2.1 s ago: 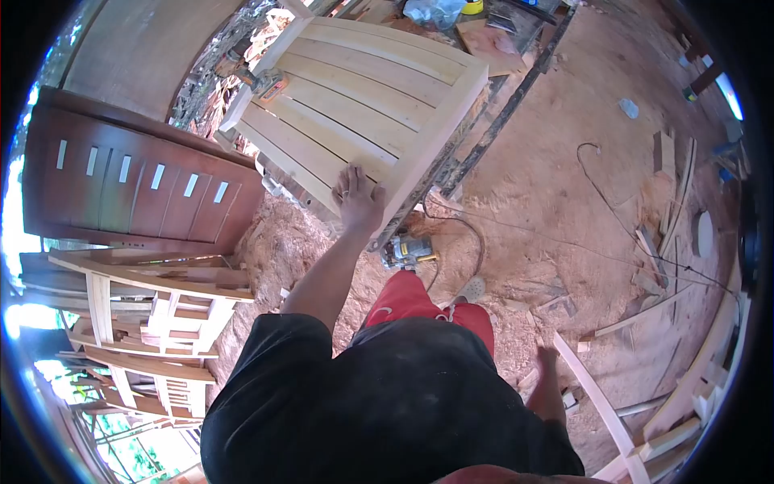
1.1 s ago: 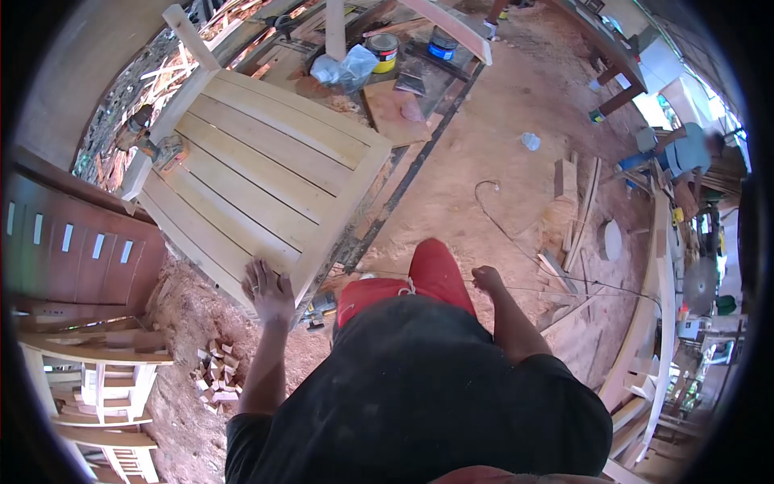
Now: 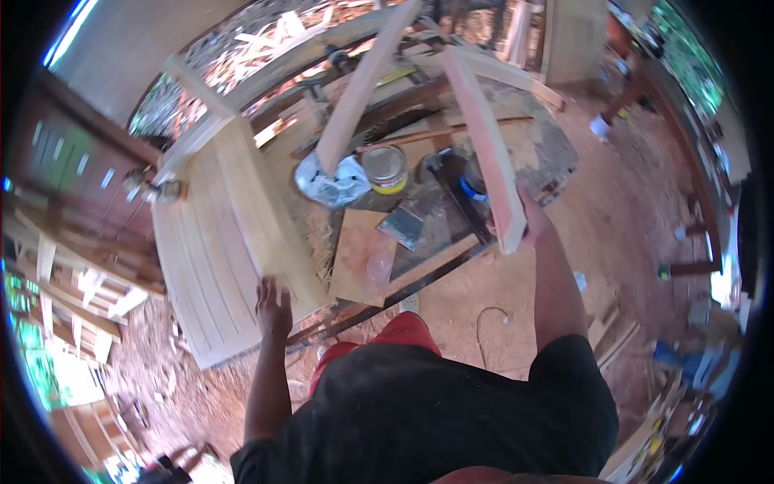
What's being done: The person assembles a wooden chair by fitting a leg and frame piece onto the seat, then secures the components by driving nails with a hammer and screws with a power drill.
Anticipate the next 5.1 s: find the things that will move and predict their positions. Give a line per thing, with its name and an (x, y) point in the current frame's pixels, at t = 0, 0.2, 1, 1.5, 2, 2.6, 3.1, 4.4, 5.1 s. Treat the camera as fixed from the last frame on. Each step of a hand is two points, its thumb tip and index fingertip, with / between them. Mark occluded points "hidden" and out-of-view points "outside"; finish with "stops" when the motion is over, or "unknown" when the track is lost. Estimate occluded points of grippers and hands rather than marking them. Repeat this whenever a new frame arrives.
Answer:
L-shaped wooden chair frame piece: (475, 115) (469, 114) (299, 206) (100, 231) (126, 251) (149, 309) (94, 309) (273, 327) (288, 318)
left hand: (284, 292)/(271, 278) (287, 294)/(271, 279) (250, 299)/(243, 267) (155, 230)/(102, 212) (151, 244)/(120, 252) (115, 297)/(122, 292) (96, 333)/(73, 313) (261, 344)/(258, 314) (268, 342)/(265, 309)
right hand: (524, 182)/(495, 194) (512, 173)/(492, 184) (342, 305)/(374, 292) (243, 331)/(262, 319) (245, 340)/(246, 319) (194, 350)/(177, 344) (225, 357)/(212, 340) (303, 319)/(303, 301) (326, 315)/(316, 299)

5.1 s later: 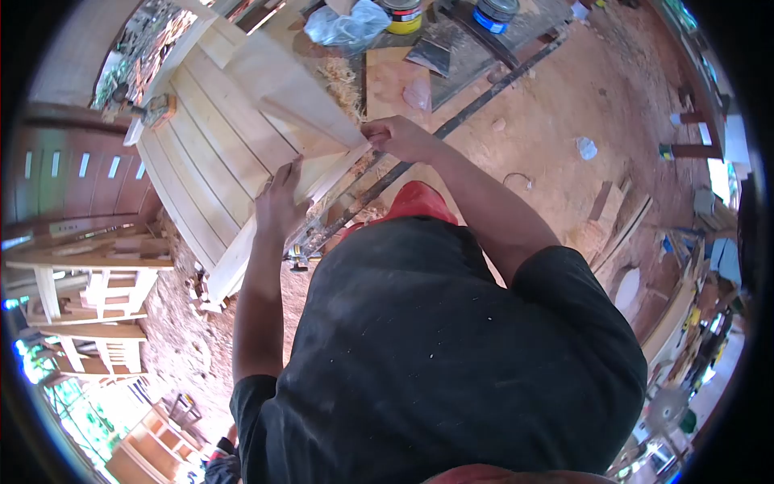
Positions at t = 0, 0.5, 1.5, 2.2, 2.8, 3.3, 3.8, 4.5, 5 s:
L-shaped wooden chair frame piece: (333, 155) (320, 168) (328, 166) (332, 166) (319, 174) (303, 184) (334, 176) (343, 186) (343, 186)
orange cordless drill: (139, 109) (139, 109) (139, 109) (139, 109) (139, 109) (139, 109) (139, 109) (133, 108) (129, 125)
left hand: (309, 203)/(301, 154) (301, 208)/(289, 160) (229, 292)/(212, 272) (233, 290)/(213, 270) (314, 196)/(294, 167) (322, 197)/(299, 175) (311, 195)/(294, 175) (149, 119)/(133, 126) (140, 119)/(136, 124)
right hand: (376, 145)/(360, 131) (371, 148)/(368, 136) (367, 136)/(362, 126) (361, 143)/(360, 130) (370, 146)/(370, 136) (368, 144)/(367, 137) (371, 141)/(369, 139) (451, 255)/(459, 257) (456, 261)/(461, 259)

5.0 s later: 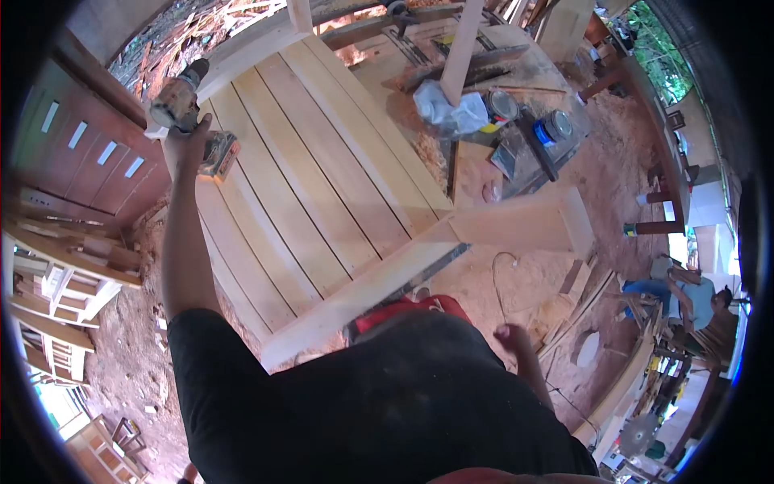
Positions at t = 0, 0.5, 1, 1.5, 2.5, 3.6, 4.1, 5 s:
L-shaped wooden chair frame piece: (409, 260) (409, 260) (409, 260) (420, 245) (424, 256) (431, 253) stops
orange cordless drill: (187, 115) (347, 284) (502, 310) (501, 310) (488, 275) stops
left hand: (206, 116)/(194, 119) (385, 278)/(348, 262) (430, 333)/(425, 303) (410, 278)/(407, 243) (406, 274)/(403, 244) stops
right hand: (495, 332)/(497, 331) (407, 368)/(398, 277) (488, 332)/(484, 310) (493, 339)/(495, 322) (484, 302)/(485, 291) (483, 300)/(487, 289) (481, 299)/(484, 283) (481, 301)/(483, 278)

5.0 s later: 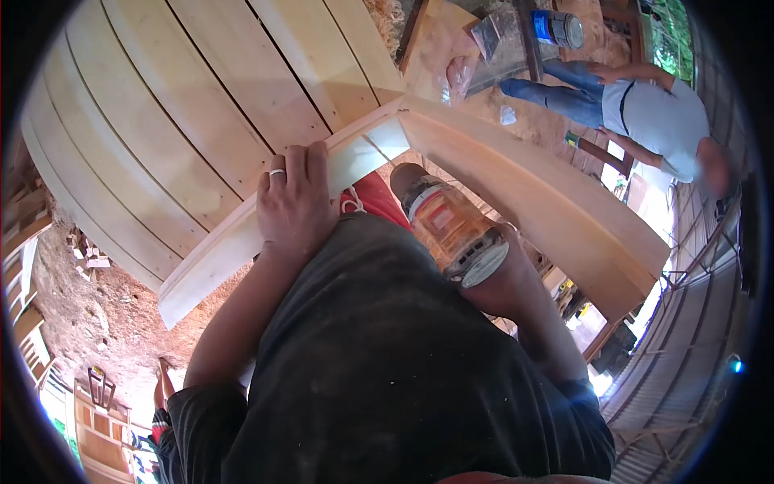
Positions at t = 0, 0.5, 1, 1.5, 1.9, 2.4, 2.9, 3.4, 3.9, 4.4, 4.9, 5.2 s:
L-shaped wooden chair frame piece: (363, 140) (361, 145) (360, 144) (360, 142) (361, 142) (360, 141) (357, 139) (359, 142) (359, 142) (376, 152) (378, 143) (381, 139)
orange cordless drill: (450, 226) (457, 219) (455, 225) (460, 222) (452, 217) (444, 207) (442, 205) (444, 204) (486, 237) (475, 241) (483, 237) (495, 227)
left hand: (324, 188)/(320, 149) (327, 189)/(319, 146) (325, 189)/(320, 147) (329, 190)/(321, 145) (329, 190)/(319, 147) (324, 192)/(318, 144) (320, 174)/(316, 144) (326, 190)/(318, 148) (325, 184)/(319, 147) (359, 173)/(341, 131) (356, 171)/(340, 129) (359, 170)/(349, 129)
right hand: (439, 269)/(445, 225) (441, 263)/(458, 208) (449, 262)/(443, 231) (440, 263)/(439, 228) (432, 260)/(430, 227) (423, 245)/(423, 212) (427, 247)/(424, 212) (428, 246)/(428, 215) (464, 284)/(461, 244) (484, 273)/(482, 242) (491, 267)/(489, 237) (499, 254)/(497, 229)

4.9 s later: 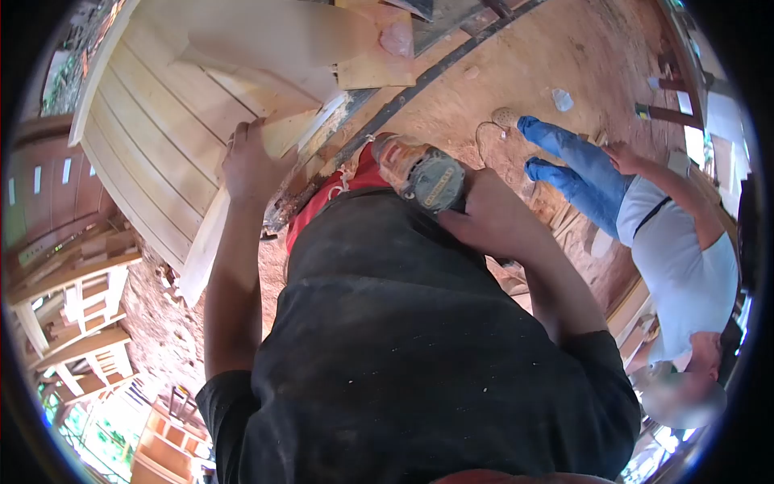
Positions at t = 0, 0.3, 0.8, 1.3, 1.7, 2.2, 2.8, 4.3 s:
L-shaped wooden chair frame piece: (302, 121) (304, 117) (293, 114) (269, 141) (272, 141) (270, 146) (299, 143) (274, 122)
orange cordless drill: (421, 174) (449, 156) (388, 34) (364, 53) (364, 56) (363, 60) (410, 53) (311, 113)
left hand: (289, 149)/(261, 119) (291, 148)/(264, 116) (296, 143)/(274, 116) (298, 148)/(277, 131) (299, 141)/(285, 126) (298, 140)/(284, 122) (296, 147)/(272, 123) (269, 148)/(256, 132)
right hand: (444, 212)/(441, 177) (460, 195)/(456, 166) (378, 82)/(368, 57) (349, 101)/(343, 72) (349, 103)/(353, 76) (347, 106)/(347, 80) (395, 99)/(401, 78) (301, 164)/(312, 142)

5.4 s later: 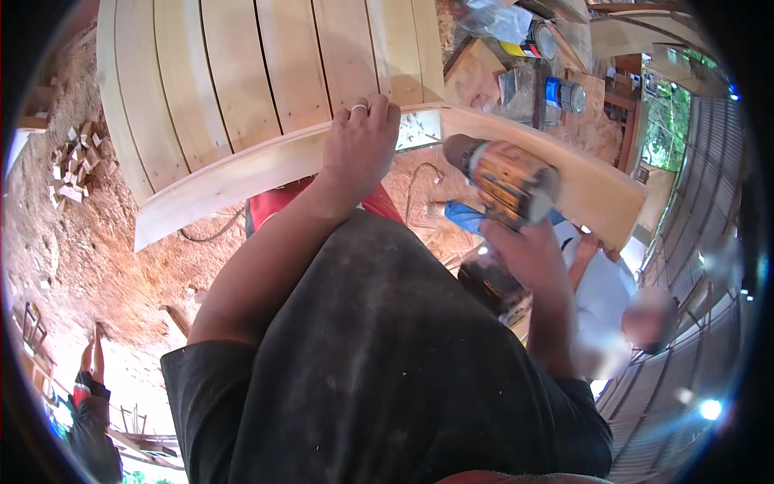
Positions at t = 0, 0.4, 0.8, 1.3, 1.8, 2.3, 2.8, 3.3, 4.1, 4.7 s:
L-shaped wooden chair frame piece: (409, 123) (386, 139) (418, 128) (418, 134) (388, 123) (368, 124) (393, 132) (389, 130) (390, 128) (532, 163)
orange cordless drill: (508, 181) (572, 138) outside outside stops
left hand: (382, 134)/(382, 116) (368, 144)/(373, 115) (288, 194)/(275, 144) (323, 186)/(338, 138) (332, 166)/(353, 116) (354, 165)/(325, 133) (375, 150)/(368, 116) (364, 155)/(367, 114) (381, 153)/(372, 115) (571, 84)/(548, 52)
right hand: (487, 224)/(485, 204) (485, 166)/(504, 123) outside (385, 160)/(396, 130) (443, 161)/(458, 126) (489, 136)/(484, 133) (500, 29)/(493, 28) (492, 23)/(487, 25) (494, 25)/(489, 25) (597, 95)/(590, 92)

